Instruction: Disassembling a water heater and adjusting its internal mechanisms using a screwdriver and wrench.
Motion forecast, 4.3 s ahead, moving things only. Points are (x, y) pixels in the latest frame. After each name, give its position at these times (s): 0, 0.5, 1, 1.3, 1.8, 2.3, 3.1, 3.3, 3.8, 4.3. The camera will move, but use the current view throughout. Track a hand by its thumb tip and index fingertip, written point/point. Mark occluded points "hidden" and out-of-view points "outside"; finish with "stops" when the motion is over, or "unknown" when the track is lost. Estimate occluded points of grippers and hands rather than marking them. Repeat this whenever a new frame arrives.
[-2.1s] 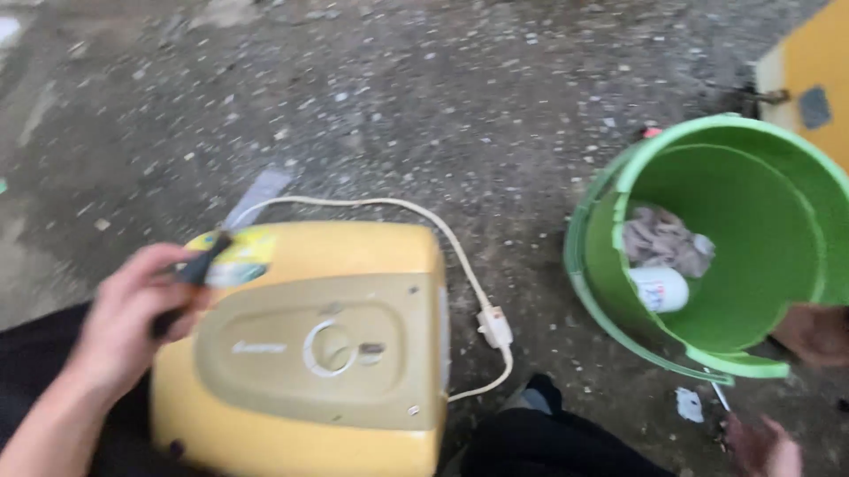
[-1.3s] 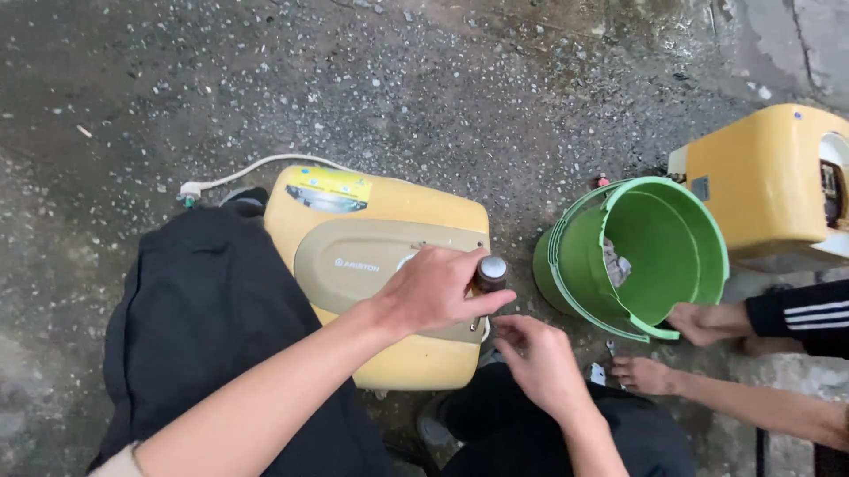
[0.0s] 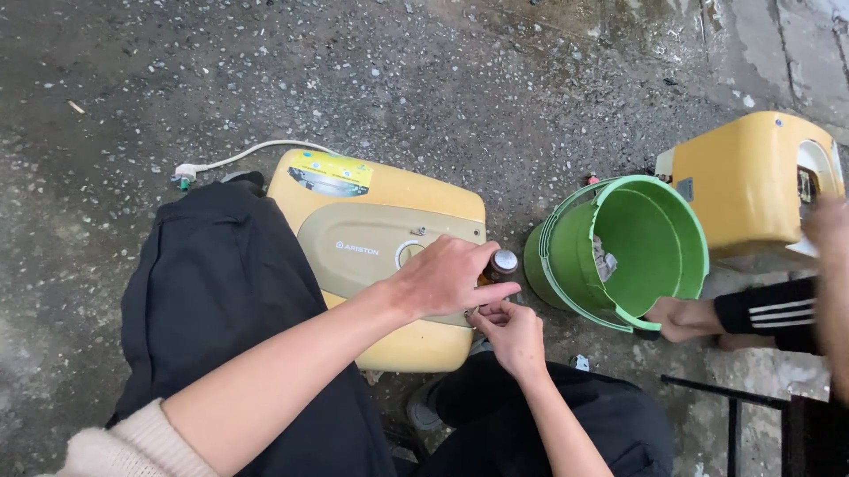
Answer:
brown-handled screwdriver with silver cap: (499, 269) (493, 264) (491, 255) (486, 242) (503, 278) (530, 293) (507, 285) (519, 295) (520, 286) (512, 302)
left hand: (516, 292)/(487, 274) (509, 286)/(482, 272) (509, 270)/(477, 261) (508, 255)/(474, 244) (506, 310)/(513, 270) (531, 309)/(561, 279) (515, 297)/(550, 276) (526, 313)/(542, 307) (520, 296)/(548, 297) (530, 314)/(547, 290)
right hand: (471, 319)/(480, 313) (470, 320)/(480, 313) (466, 314)/(475, 314) (469, 315)/(477, 315) (491, 307)/(484, 300) (486, 306)/(489, 295) (481, 306)/(481, 292) (478, 301)/(489, 281) (480, 304)/(487, 292) (483, 308)/(479, 289)

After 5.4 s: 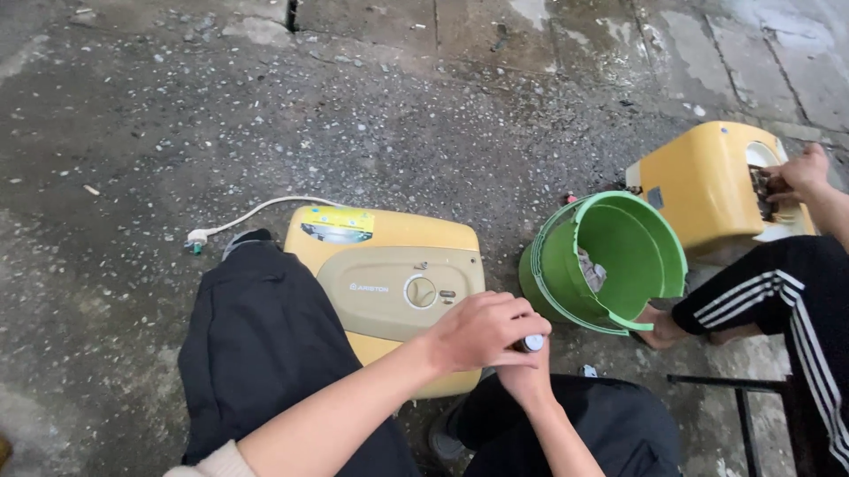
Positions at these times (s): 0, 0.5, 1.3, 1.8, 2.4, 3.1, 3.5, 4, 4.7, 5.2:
brown-handled screwdriver with silver cap: (525, 344) (562, 318) (529, 311) (506, 307) (519, 314) (524, 316) (519, 313) (525, 323) (527, 319) (518, 323)
left hand: (540, 360)/(544, 332) (553, 336)/(574, 311) (523, 315)/(544, 300) (516, 323)/(537, 287) (520, 320)/(542, 302) (532, 322)/(546, 310) (537, 319)/(538, 296) (532, 332)/(546, 303) (522, 332)/(551, 294) (512, 332)/(538, 303)
right hand: (499, 348)/(498, 346) (503, 335)/(508, 320) (494, 331)/(502, 306) (488, 332)/(493, 322) (491, 335)/(490, 332) (496, 336)/(499, 325) (501, 328)/(499, 325) (493, 335)/(501, 327) (498, 338)/(500, 325) (490, 341)/(491, 324)

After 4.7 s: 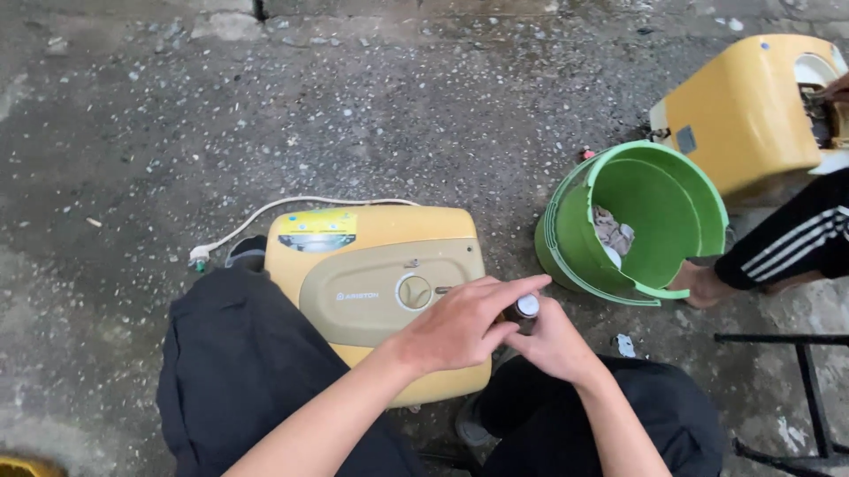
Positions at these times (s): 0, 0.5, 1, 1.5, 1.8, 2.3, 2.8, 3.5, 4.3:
brown-handled screwdriver with silver cap: (523, 310) (512, 316) (519, 354) (515, 340) (515, 344) hidden hidden (513, 327) (445, 192)
small metal screw: (413, 262) (413, 262) (413, 262) (401, 262) (426, 252) (465, 237) stops
left hand: (514, 328)/(543, 283) (501, 332)/(528, 295) (506, 357)/(533, 339) (492, 348)/(511, 328) (495, 349)/(507, 338) (497, 343)/(505, 336) (500, 342)/(520, 336) (502, 311)/(515, 309) (454, 204)/(447, 172)
right hand: (495, 333)/(497, 317) (487, 335)/(487, 317) (481, 258)/(473, 244) (402, 270)/(398, 267) (425, 248)/(418, 246) (466, 238)/(464, 237) (460, 242)/(461, 239) (465, 249)/(460, 241) (475, 251)/(464, 245)

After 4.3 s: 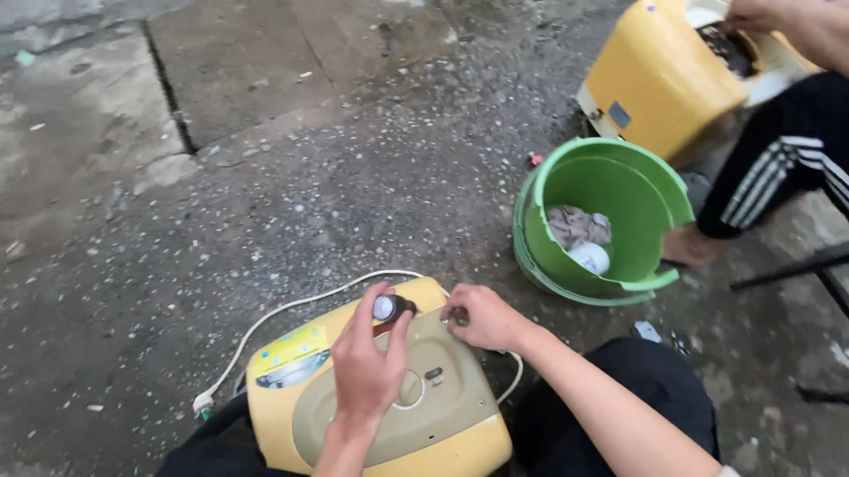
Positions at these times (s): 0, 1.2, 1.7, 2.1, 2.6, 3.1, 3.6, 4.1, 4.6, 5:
brown-handled screwdriver with silver cap: (393, 309) (412, 311) (415, 313) (415, 311) (433, 302) (458, 294) (466, 297) (464, 301) (450, 288) (437, 288)
left hand: (406, 316)/(387, 288) (425, 319)/(413, 296) (428, 321)/(416, 299) (432, 319)/(417, 300) (445, 312)/(435, 280) (467, 311)/(450, 285) (460, 297)/(452, 276) (449, 294)/(465, 266) (450, 301)/(452, 279) (440, 299)/(443, 279)
right hand: (455, 326)/(443, 323) (451, 327)/(443, 322) (451, 326)/(444, 322) (451, 326)/(444, 322) (446, 325)/(452, 319) (455, 319)/(457, 320) (459, 315)/(462, 301) (450, 312)/(447, 298) (441, 317)/(445, 298) (430, 316)/(434, 293)

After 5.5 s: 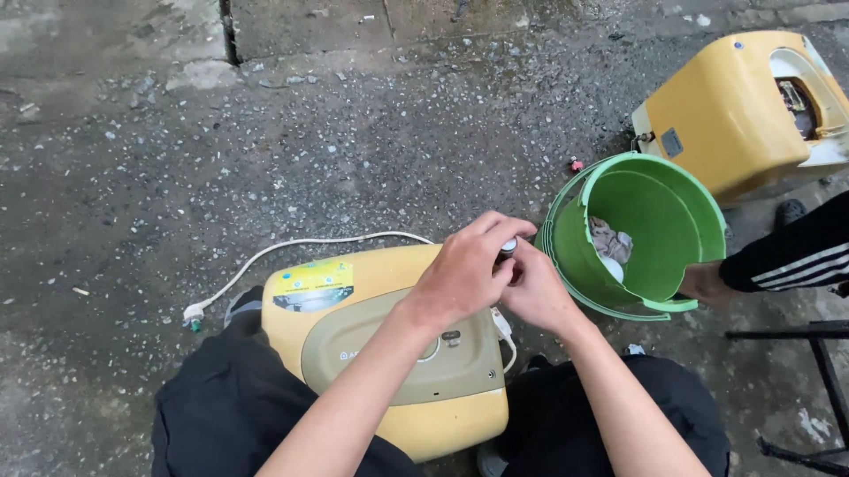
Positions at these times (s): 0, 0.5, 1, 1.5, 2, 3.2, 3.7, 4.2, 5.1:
brown-handled screwdriver with silver cap: (505, 252) (507, 253) (527, 262) (522, 258) (523, 270) (525, 264) (535, 248) (515, 271) (512, 275)
left hand: (511, 265)/(530, 234) (508, 270)/(532, 226) (530, 272)/(544, 257) (520, 261)/(536, 247) (525, 266)/(534, 245) (523, 269)/(551, 231) (548, 269)/(533, 237) (527, 266)/(515, 243) (516, 286)/(520, 243)
right hand: (490, 282)/(492, 268) (490, 284)/(492, 270) (505, 277)/(505, 275) (494, 286)/(500, 279) (505, 283)/(511, 279) (512, 396)/(520, 396) unknown

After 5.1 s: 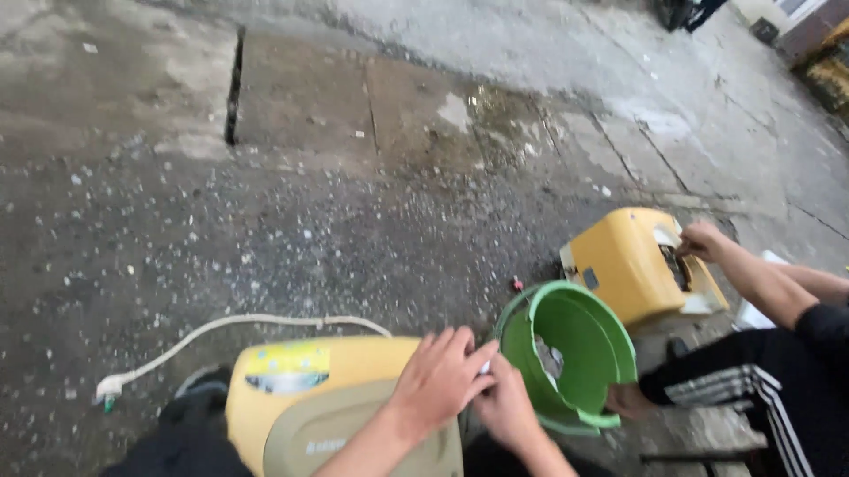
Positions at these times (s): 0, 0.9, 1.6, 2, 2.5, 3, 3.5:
brown-handled screwdriver with silver cap: (483, 370) (483, 359) (485, 355) (473, 351) (485, 356) stops
left hand: (490, 379)/(495, 342) (488, 366)/(498, 345) (485, 357)/(498, 339) (479, 356)/(486, 334) (485, 350)/(500, 342) (481, 356)/(509, 348) (493, 358)/(507, 340)
right hand: (480, 386)/(469, 364) (468, 378)/(466, 373) (456, 374)/(462, 352) (455, 368)/(461, 353) (464, 373)/(465, 359) stops

